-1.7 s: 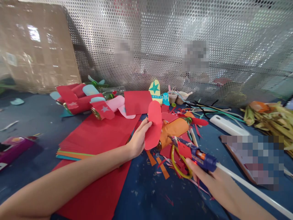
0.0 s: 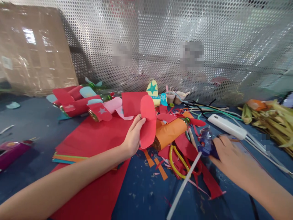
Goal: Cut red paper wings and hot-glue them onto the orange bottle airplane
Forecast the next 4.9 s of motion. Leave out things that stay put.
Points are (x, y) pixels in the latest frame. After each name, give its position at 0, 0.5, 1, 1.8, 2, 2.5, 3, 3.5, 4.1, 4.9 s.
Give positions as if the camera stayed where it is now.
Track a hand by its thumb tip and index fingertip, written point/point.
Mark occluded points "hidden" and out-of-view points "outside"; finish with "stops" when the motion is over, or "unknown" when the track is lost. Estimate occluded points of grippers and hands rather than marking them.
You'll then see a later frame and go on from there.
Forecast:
red paper wing: (148, 122) (161, 129) (179, 132) (160, 131) (160, 132) (160, 133) (159, 133) (160, 133) (156, 130) (159, 128)
orange bottle airplane: (170, 132) (170, 132) (159, 135) (172, 126) (172, 126) (173, 128) (173, 129) (173, 129) stops
blue hot glue gun: (206, 143) (209, 151) stops
left hand: (147, 119)/(147, 119) (157, 126)/(160, 126) (169, 148)/(162, 127) (161, 144)/(156, 125) (162, 144)/(155, 123) (161, 144)/(155, 125) (161, 145)/(156, 123) (160, 146)/(158, 122) (158, 134)/(157, 121) (159, 136)/(156, 121)
right hand: (212, 152)/(210, 149) (212, 149)/(210, 141) (178, 133)/(177, 130) (166, 129)/(164, 130) (165, 130)/(163, 130) (165, 130)/(162, 131) (164, 131)/(162, 132) (164, 131)/(162, 132) (166, 133)/(163, 127) (163, 132)/(160, 132)

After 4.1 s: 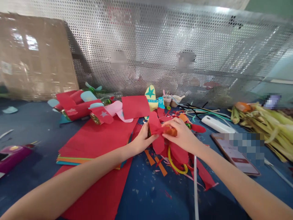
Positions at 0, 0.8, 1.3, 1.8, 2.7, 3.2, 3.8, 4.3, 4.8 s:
red paper wing: (156, 131) (158, 129) (150, 126) (155, 136) (154, 128) (155, 127) (134, 104) (135, 105) (132, 104)
orange bottle airplane: (169, 130) (169, 130) (167, 127) (170, 131) (170, 129) (170, 127) (152, 102) (153, 103) (150, 102)
rounded orange paper scrap: hidden hidden hidden hidden hidden hidden (148, 124) (148, 124) (156, 127)
left hand: (158, 134)/(156, 123) (159, 136)/(156, 123) (150, 124)/(146, 116) (155, 142)/(157, 129) (153, 133)/(154, 130) (155, 132)/(154, 126) (139, 109)/(137, 106) (140, 109)/(137, 106) (138, 108)/(135, 106)
right hand: (165, 133)/(162, 128) (163, 132)/(160, 132) (190, 120)/(185, 119) (188, 124)/(185, 125) (186, 126)/(183, 127) (189, 124)/(186, 125) (178, 143)/(177, 142) (156, 138)/(149, 132) (158, 128)/(155, 128)

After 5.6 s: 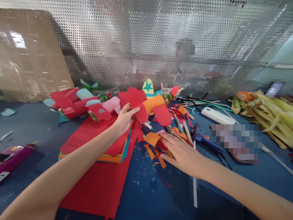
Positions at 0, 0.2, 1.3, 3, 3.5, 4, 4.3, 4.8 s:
red paper wing: (138, 105) (132, 100) stops
orange bottle airplane: (154, 103) (150, 97) (151, 100) stops
scissors with yellow and red handles: (179, 148) (179, 148) (185, 146) (188, 137) stops
rounded orange paper scrap: (152, 139) (165, 120) (176, 108) stops
right hand: (161, 153)/(159, 140) (165, 126)/(163, 119) (189, 148)/(186, 143) unknown

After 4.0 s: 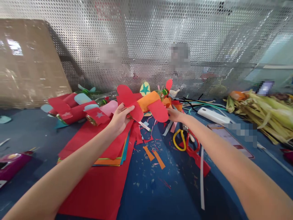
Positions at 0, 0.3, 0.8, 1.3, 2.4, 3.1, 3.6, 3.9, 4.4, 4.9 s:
red paper wing: (130, 103) (130, 103) (131, 102) (132, 103) (137, 118) (139, 123) (137, 124) (141, 124) (143, 123) (140, 121)
orange bottle airplane: (149, 101) (148, 101) (149, 101) (150, 103) (154, 114) (155, 120) (153, 121) (157, 121) (158, 120) (156, 118)
scissors with yellow and red handles: (185, 137) (185, 137) (185, 137) (185, 137) (187, 135) (188, 129) (187, 119) (183, 117) (179, 118) (179, 118)
left hand: (135, 107)/(132, 104) (135, 107)/(132, 103) (136, 107)/(132, 103) (138, 108)/(133, 106) (140, 119)/(138, 113) (141, 127)/(135, 116) (137, 125)/(133, 117) (140, 128)/(136, 118) (139, 127)/(140, 123) (136, 121)/(138, 121)

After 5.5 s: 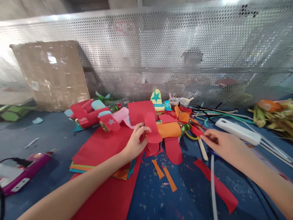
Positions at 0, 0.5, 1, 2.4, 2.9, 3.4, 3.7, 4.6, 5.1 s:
red paper wing: (152, 131) (152, 130) (153, 131) (150, 131) (134, 123) (131, 122) stops
orange bottle airplane: (169, 130) (169, 129) (169, 130) (166, 128) (151, 112) (151, 115) (149, 114) (150, 115) (151, 117)
rounded orange paper scrap: (184, 117) (184, 117) (184, 117) (184, 117) (184, 117) (183, 118) (183, 119) (180, 113) (180, 113)
left hand: (147, 136)/(150, 135) (147, 135)/(151, 135) (149, 139)/(149, 136) (148, 137)/(148, 132) (136, 123)/(133, 120) (131, 123)/(129, 120) stops
right hand: (201, 137)/(205, 141) (199, 139)/(204, 145) (199, 142)/(204, 148) (201, 140)/(206, 147) (202, 138)/(201, 139) (183, 125)/(182, 121) (177, 124)/(175, 118) (179, 121)/(179, 118) (182, 119)/(182, 115)

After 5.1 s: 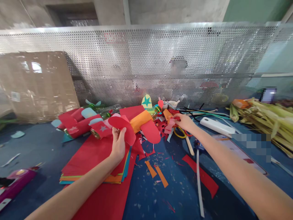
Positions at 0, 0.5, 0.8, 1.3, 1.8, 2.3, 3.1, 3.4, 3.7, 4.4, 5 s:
red paper wing: (124, 127) (132, 131) (138, 135) (145, 147) (145, 149) (139, 133) stops
orange bottle airplane: (141, 121) (149, 129) (155, 136) (162, 145) (159, 146) (157, 135) stops
pink paper rectangle: (170, 125) (172, 128) (179, 114) (166, 137) (164, 142) (178, 127) (165, 149) (163, 149) (165, 151) (167, 151) (169, 156)
left hand: (124, 128)/(121, 125) (133, 130)/(131, 126) (138, 134)/(136, 127) (148, 153)/(146, 133) (148, 154)/(149, 136) (127, 132)/(131, 121) (152, 162)/(163, 156) (150, 161)/(160, 156) (153, 164)/(160, 160) (153, 162)/(148, 168) (163, 169)/(155, 154)
right hand: (171, 120)/(171, 118) (172, 118)/(172, 115) (181, 108)/(180, 106) (172, 139)/(167, 137) (170, 145)/(164, 143) (185, 129)/(181, 123) (180, 160)/(177, 158) (178, 162)/(178, 162) (176, 161)/(176, 161) (180, 158)/(186, 164) (183, 161)/(191, 159)

